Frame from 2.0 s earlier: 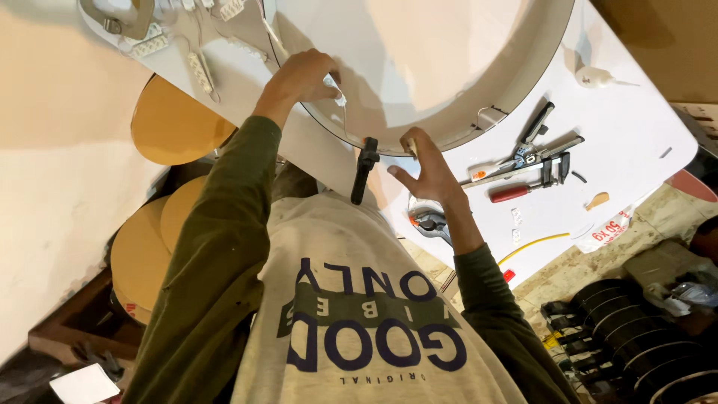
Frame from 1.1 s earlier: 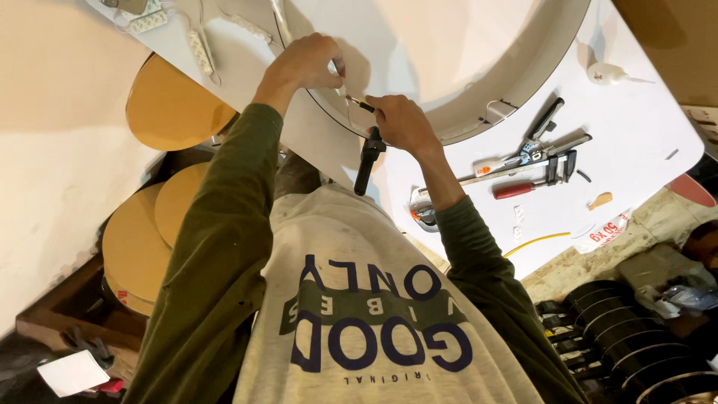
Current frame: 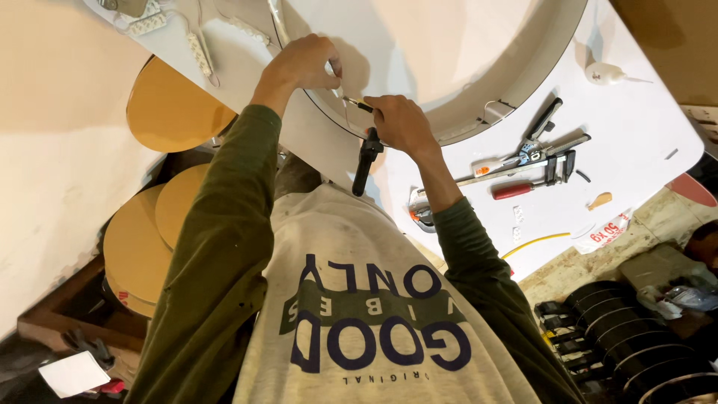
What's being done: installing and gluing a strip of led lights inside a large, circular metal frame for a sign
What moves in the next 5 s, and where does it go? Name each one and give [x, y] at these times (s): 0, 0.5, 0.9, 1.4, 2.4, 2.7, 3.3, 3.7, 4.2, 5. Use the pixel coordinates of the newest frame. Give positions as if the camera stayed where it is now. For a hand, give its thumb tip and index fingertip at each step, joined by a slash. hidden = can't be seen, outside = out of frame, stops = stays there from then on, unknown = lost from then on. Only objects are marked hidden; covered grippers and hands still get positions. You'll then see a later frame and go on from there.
yellow and black utility knife: [363, 105] [359, 103] [357, 101] [392, 94] [448, 179] [449, 169] [464, 160] stops
string of white LED modules: [332, 74] [333, 72] [335, 73] [331, 75] [334, 74] [333, 71] [341, 61] [336, 68] [345, 69] [347, 68]
left hand: [333, 84]/[335, 80] [342, 82]/[340, 82] [343, 78]/[342, 81] [333, 77]/[336, 78] [339, 76]/[337, 78] [339, 76]/[340, 75] [354, 79]/[353, 64] [343, 96]/[330, 96] [346, 96]/[340, 98] [346, 97]/[331, 99]
right hand: [381, 110]/[365, 101] [384, 117]/[373, 117] [381, 120]/[374, 116] [398, 101]/[399, 105] [448, 184]/[442, 205] [437, 183]/[460, 158] [345, 92]/[345, 99] [344, 99]/[346, 93] [349, 102]/[351, 99] [358, 99]/[362, 102]

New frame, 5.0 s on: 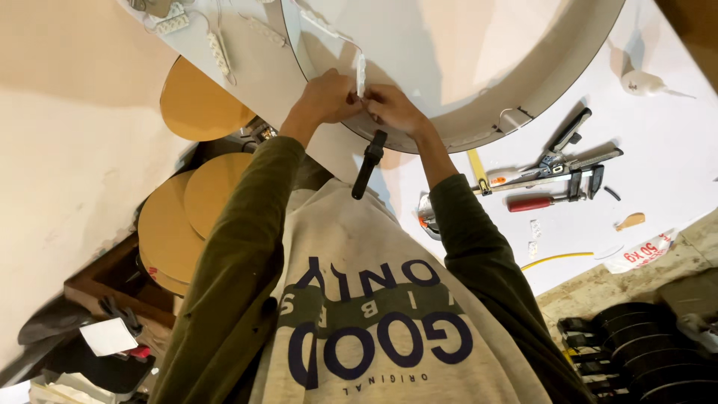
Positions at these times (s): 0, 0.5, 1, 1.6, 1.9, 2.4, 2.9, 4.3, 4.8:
string of white LED modules: [360, 74] [361, 80] [360, 80] [354, 55] [352, 57] [355, 55] [348, 75] [344, 77] [334, 60]
black spring clamp: [369, 164] [369, 164] [369, 164] [367, 165] [371, 160] [432, 200] [428, 179] [435, 183] [435, 183]
left hand: [358, 103]/[343, 105] [363, 112]/[348, 95] [364, 114]/[354, 101] [359, 72]/[347, 65] [356, 72]/[347, 68] [360, 74]/[351, 66] [359, 79]/[344, 75] [342, 63]/[342, 66] [340, 61]/[342, 67]
right hand: [370, 106]/[373, 110] [363, 106]/[372, 111] [364, 106]/[357, 105] [359, 199]/[371, 136] [338, 190]/[372, 136] [384, 222]/[483, 184] [411, 156]/[453, 150] [352, 81]/[342, 71] [339, 75]/[342, 69]

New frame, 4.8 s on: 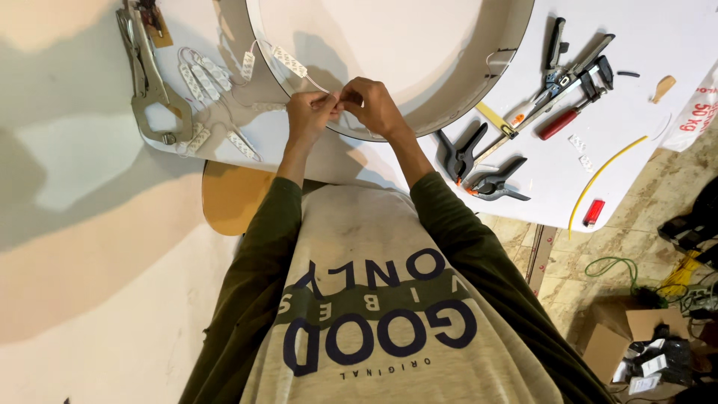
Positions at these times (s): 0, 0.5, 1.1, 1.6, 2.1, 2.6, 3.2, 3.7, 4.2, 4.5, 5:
string of white LED modules: [332, 97] [326, 91] [327, 86] [326, 87] [338, 97] [335, 96] [342, 103] [344, 108] [339, 116] stops
left hand: [338, 95]/[341, 99] [334, 92]/[337, 96] [336, 90]/[339, 94] [338, 92]/[339, 92] [335, 88]/[336, 88] [335, 85]/[337, 87] [343, 122]/[345, 95] [337, 106]/[339, 107] [337, 113]/[331, 113] [337, 115]/[333, 113] [339, 120]/[335, 119]
right hand: [341, 106]/[342, 100] [338, 100]/[339, 97] [336, 103]/[341, 100] [340, 99]/[341, 100] [413, 144]/[417, 142] [358, 124]/[358, 101] [348, 106]/[340, 99] [362, 140]/[359, 121] [359, 137]/[357, 126] [357, 135]/[357, 127] [356, 130]/[354, 127]

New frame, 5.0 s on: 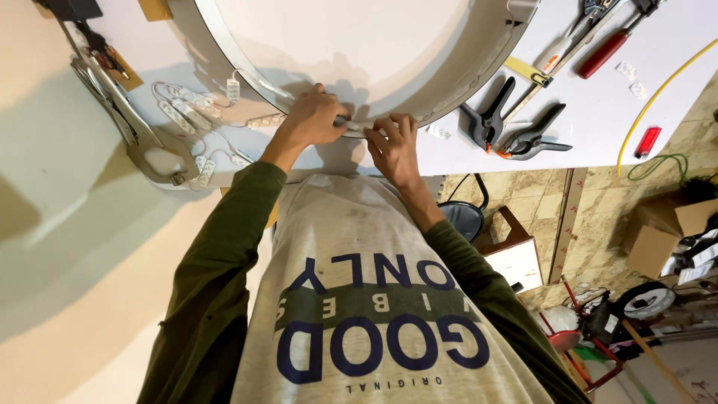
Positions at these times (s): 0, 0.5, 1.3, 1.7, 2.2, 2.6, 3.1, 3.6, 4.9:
string of white LED modules: [350, 125] [359, 133] [360, 132] [362, 130] [364, 130] [366, 128] [363, 127] [357, 125] [313, 125]
large circular metal sign frame: [366, 34] [366, 34] [366, 34] [366, 34] [366, 34] [366, 34] [366, 34] [366, 34] [385, 21]
left hand: [347, 125]/[342, 122] [356, 134]/[349, 129] [360, 129]/[342, 133] [359, 126]/[349, 127] [364, 127]/[354, 129] [365, 124]/[357, 127] [357, 129]/[353, 132] [348, 135]/[350, 128] [327, 130]/[309, 123]
right hand: [369, 135]/[366, 134] [375, 136]/[376, 134] [374, 135]/[375, 133] [382, 135]/[377, 134] [380, 131]/[378, 130] [381, 132]/[376, 132] [381, 131]/[376, 133] [373, 142]/[367, 115] [508, 41]/[523, 39]

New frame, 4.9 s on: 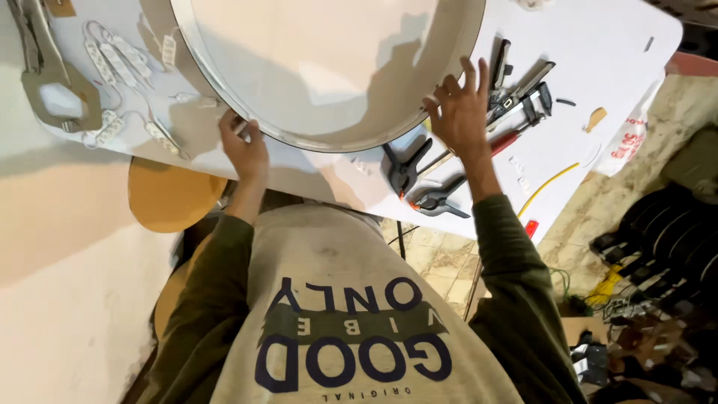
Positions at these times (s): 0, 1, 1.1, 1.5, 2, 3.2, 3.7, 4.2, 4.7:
string of white LED modules: [238, 112] [202, 12] [200, 7] stops
large circular metal sign frame: [329, 43] [351, 7] [354, 9] [363, 6] stops
left hand: [251, 121]/[235, 109] [213, 8]/outside [200, 11]/outside [203, 6]/outside [203, 5]/outside [200, 11]/outside [199, 14]/outside [197, 10]/outside [198, 3]/outside
right hand: [424, 95]/[436, 98] [277, 49]/[261, 41] [250, 28]/[232, 16] [219, 16]/outside [238, 18]/outside [223, 17]/[205, 1] [224, 18]/[202, 2] [227, 16]/[201, 0] [234, 13]/[205, 3]

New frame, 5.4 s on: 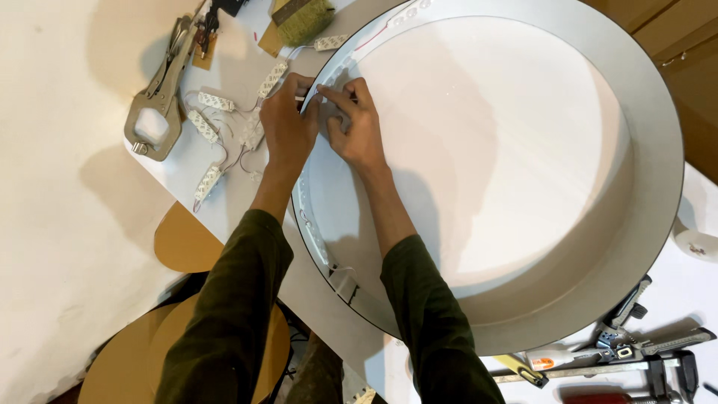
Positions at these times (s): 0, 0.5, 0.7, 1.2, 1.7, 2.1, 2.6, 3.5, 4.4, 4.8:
string of white LED modules: [313, 94] [314, 93] [313, 94] [314, 91] [314, 86] [326, 80] [331, 82] [327, 86] stops
white glue bottle with thin nozzle: [698, 246] [698, 246] [698, 246] [698, 246] [698, 246] [698, 246] outside [382, 100] [382, 85] [379, 82]
left hand: [317, 96]/[314, 86] [314, 100]/[315, 86] [314, 98]/[314, 86] [315, 94]/[320, 82] [314, 92]/[318, 84] [317, 89]/[318, 96] [326, 92]/[327, 89] [322, 91]/[320, 83] [319, 93]/[321, 98] [319, 94]/[321, 99]
right hand: [339, 117]/[320, 89] [337, 111]/[318, 85] [340, 114]/[317, 88] [340, 115]/[318, 85] [370, 98]/[350, 58] outside outside [394, 112]/[368, 92] [393, 100]/[373, 82] [392, 97]/[382, 86]

